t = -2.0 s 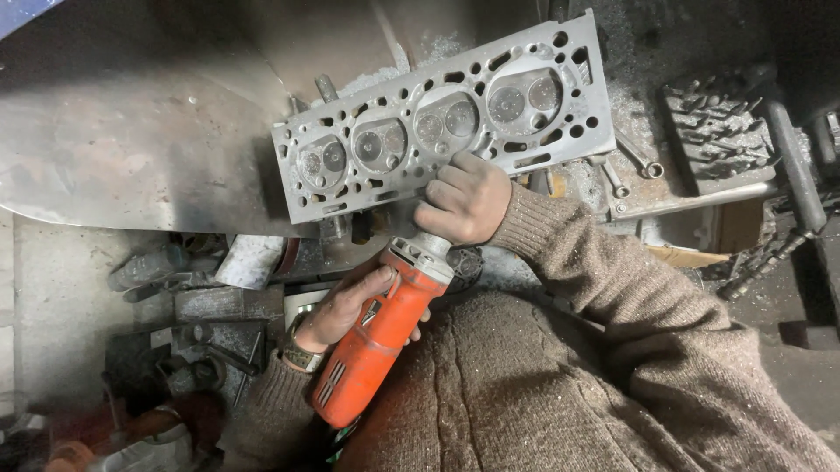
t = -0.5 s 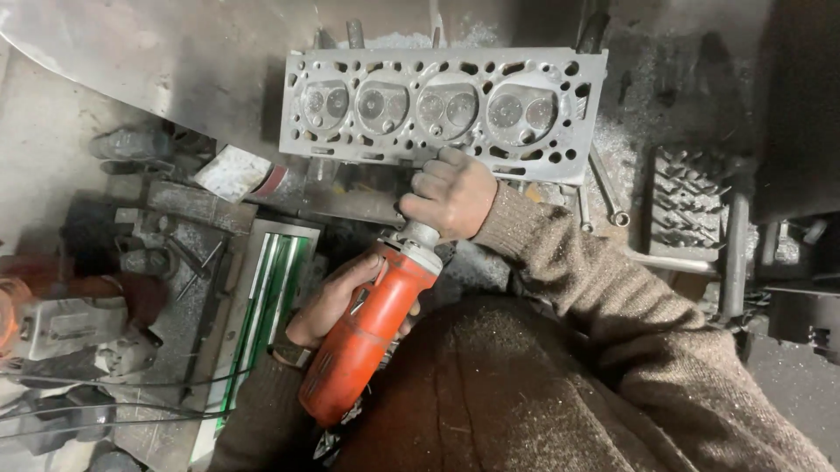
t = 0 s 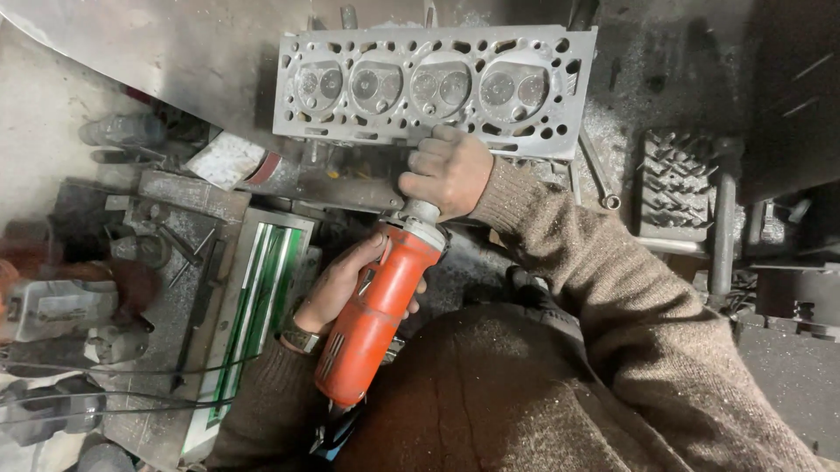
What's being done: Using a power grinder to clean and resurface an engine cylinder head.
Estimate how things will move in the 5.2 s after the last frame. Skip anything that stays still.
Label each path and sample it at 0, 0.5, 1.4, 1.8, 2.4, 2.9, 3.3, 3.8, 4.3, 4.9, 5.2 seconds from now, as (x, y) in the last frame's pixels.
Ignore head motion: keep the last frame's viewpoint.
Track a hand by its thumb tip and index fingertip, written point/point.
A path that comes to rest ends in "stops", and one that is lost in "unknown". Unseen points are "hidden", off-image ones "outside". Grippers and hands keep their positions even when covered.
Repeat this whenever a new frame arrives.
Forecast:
orange electric die grinder: (388, 291) (400, 281) (422, 289) (423, 284) (428, 285) (428, 290) stops
left hand: (383, 239)/(417, 258) (385, 232)/(423, 260) (405, 255)/(433, 271) (411, 243)/(441, 267) (413, 241)/(447, 278) (414, 249)/(443, 268) (409, 248)/(443, 271) (406, 255)/(437, 268) (409, 257)/(438, 269) (407, 252)/(440, 277) (409, 256)/(441, 277)
right hand: (397, 192)/(412, 184) (410, 187)/(418, 180) (429, 198)/(431, 188) (431, 191)/(435, 184) (441, 195)/(444, 185) (440, 192)/(447, 188) (439, 189)/(446, 185) (446, 195)/(447, 190) (447, 199)/(446, 189) (435, 198)/(442, 189) (442, 204)/(446, 195)

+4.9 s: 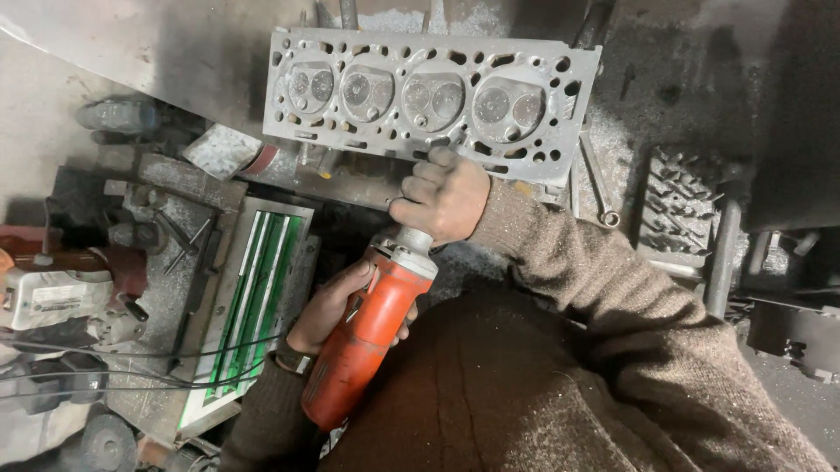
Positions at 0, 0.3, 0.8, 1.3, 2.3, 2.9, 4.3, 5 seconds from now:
orange electric die grinder: (385, 307) (389, 310) (387, 308) (392, 314) (397, 307) (405, 310) (403, 310) (406, 316)
left hand: (373, 265)/(409, 288) (373, 271)/(409, 289) (373, 265)/(407, 288) (376, 276)/(408, 288) (380, 277)/(410, 290) (395, 273)/(399, 294) (387, 278)/(416, 280) (393, 283)/(404, 303)
right hand: (397, 220)/(409, 206) (403, 228)/(413, 212) (400, 219)/(410, 206) (405, 228)/(415, 214) (424, 204)/(440, 217) (424, 229)/(434, 219) (422, 226)/(437, 221) (423, 240)/(437, 226)

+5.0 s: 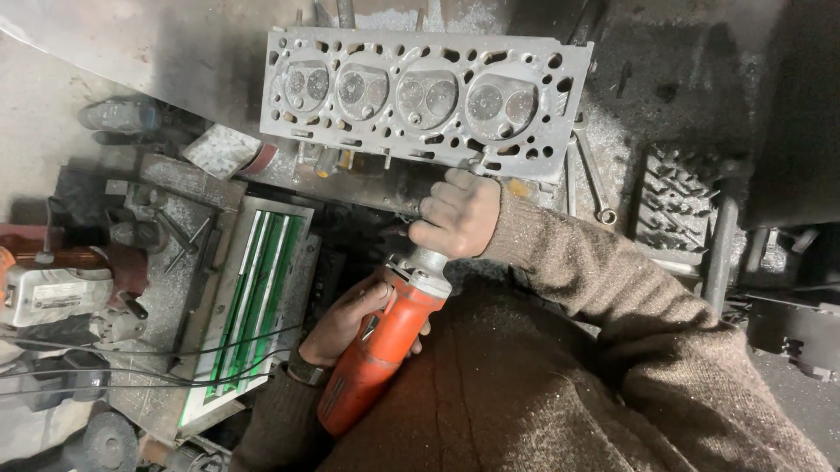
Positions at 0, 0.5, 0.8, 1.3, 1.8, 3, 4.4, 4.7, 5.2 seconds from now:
orange electric die grinder: (400, 317) (401, 314) (401, 314) (397, 313) (397, 315) (407, 306) (422, 297) (422, 299) (419, 307)
left hand: (388, 285)/(399, 305) (388, 278)/(394, 299) (388, 282)/(406, 292) (387, 281)/(395, 297) (389, 281)/(396, 303) (401, 268)/(407, 289) (419, 256)/(422, 286) (416, 262)/(417, 287) (412, 271)/(432, 297)
right hand: (416, 242)/(430, 228) (415, 236)/(431, 224) (416, 237)/(429, 223) (418, 235)/(433, 224) (419, 235)/(435, 225) (432, 220)/(445, 212) (454, 216)/(466, 202) (450, 215)/(465, 208) (444, 227)/(462, 217)

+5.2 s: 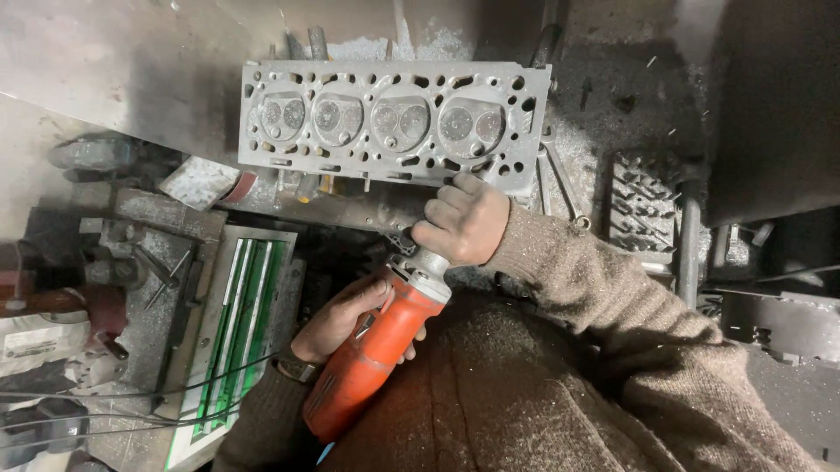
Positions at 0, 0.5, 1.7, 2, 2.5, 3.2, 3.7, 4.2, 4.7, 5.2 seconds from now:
left hand: (387, 287)/(410, 311) (387, 284)/(407, 307) (398, 288)/(394, 314) (389, 273)/(401, 296) (391, 276)/(393, 304) (391, 272)/(394, 303) (383, 287)/(419, 314) (384, 280)/(388, 310) (388, 284)/(391, 312) (389, 294)/(397, 322)
right hand: (414, 241)/(432, 230) (413, 239)/(430, 229) (419, 231)/(434, 221) (420, 218)/(435, 215) (423, 233)/(435, 224) (425, 235)/(438, 224) (428, 224)/(440, 227) (421, 236)/(435, 232) (423, 238)/(436, 236) (424, 247)/(431, 236)

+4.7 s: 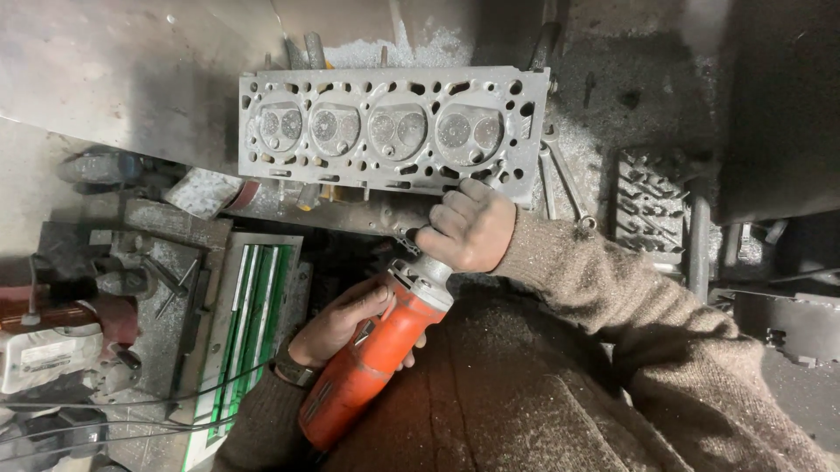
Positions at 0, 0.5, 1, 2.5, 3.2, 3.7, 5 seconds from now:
left hand: (391, 285)/(395, 312) (392, 295)/(401, 322) (390, 283)/(395, 310) (393, 280)/(395, 312) (391, 273)/(408, 309) (395, 272)/(412, 305) (391, 286)/(395, 317)

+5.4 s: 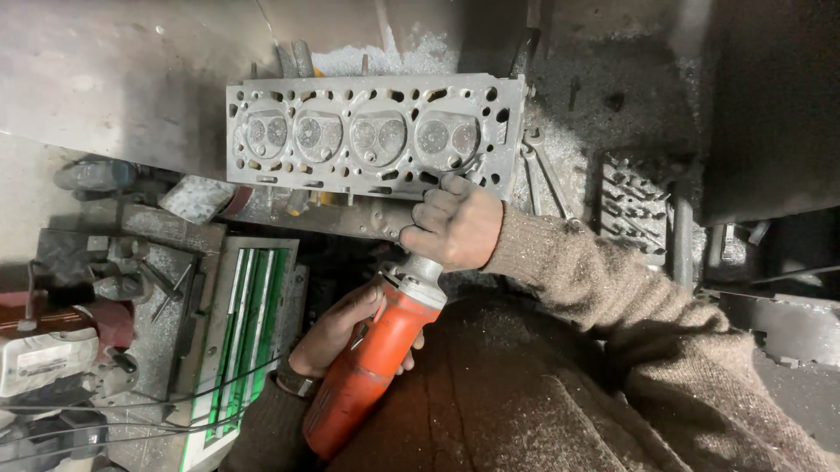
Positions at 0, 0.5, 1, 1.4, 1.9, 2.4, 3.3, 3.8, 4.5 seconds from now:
orange electric die grinder: (390, 333) (392, 337) (381, 355) (319, 380) (248, 419) (254, 403) (195, 328) (174, 268) (178, 258)
left hand: (379, 289)/(395, 317) (378, 294)/(406, 317) (368, 369)/(392, 338) (309, 375)/(334, 356) (260, 401)/(291, 383) (236, 401)/(274, 381) (177, 310)/(226, 294) (168, 246)/(218, 242) (176, 224)/(215, 235)
right hand: (410, 240)/(423, 237) (408, 248)/(417, 239) (389, 265)/(394, 266) (315, 312)/(334, 305) (230, 378)/(255, 365) (287, 336)/(279, 328) (177, 244)/(170, 245) (140, 215)/(170, 196) (144, 195)/(175, 184)

